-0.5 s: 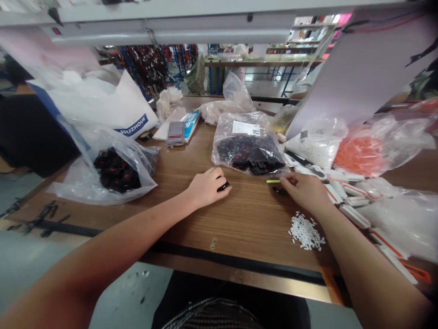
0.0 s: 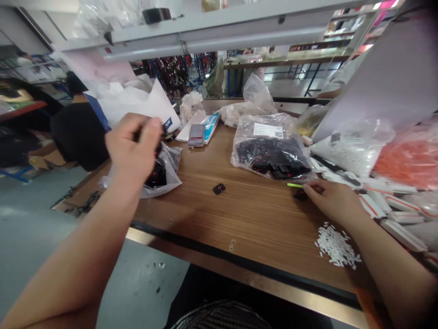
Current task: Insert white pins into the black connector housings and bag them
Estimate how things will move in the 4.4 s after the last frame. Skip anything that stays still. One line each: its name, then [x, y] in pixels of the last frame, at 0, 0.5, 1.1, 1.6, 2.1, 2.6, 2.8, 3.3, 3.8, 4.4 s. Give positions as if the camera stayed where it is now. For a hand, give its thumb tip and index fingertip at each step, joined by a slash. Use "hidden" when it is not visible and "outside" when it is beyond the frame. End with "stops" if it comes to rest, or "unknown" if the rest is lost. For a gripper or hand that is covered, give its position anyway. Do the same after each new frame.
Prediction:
handful of black connector housings: [145, 134] [147, 153] hidden hidden hidden hidden hidden hidden hidden hidden
black connector housing: [219, 189] [219, 189] [227, 187] [266, 215] [144, 157] hidden hidden hidden hidden hidden
black connector housing: [300, 195] [300, 195] [296, 195] [270, 205] [147, 156] hidden hidden hidden hidden hidden
handful of black connector housings: hidden hidden hidden hidden hidden [277, 167] [277, 167] [286, 168] [273, 187] [258, 182]
left hand: [188, 114]/[192, 124] [184, 144]/[183, 144] [260, 188]/[262, 187] [324, 206]/[322, 206] [178, 157]/[181, 147] [296, 171]/[300, 175] [305, 161]/[308, 163] [325, 177]/[324, 166] [306, 197]/[312, 187] [302, 228]/[305, 224]
right hand: [341, 184]/[342, 185] [339, 185]/[340, 187] [330, 198]/[330, 187] [309, 216]/[306, 193] [334, 187]/[333, 180] [352, 177]/[347, 177] [351, 178]/[345, 179] [345, 183]/[334, 174] [346, 183]/[335, 174] [341, 183]/[335, 176]

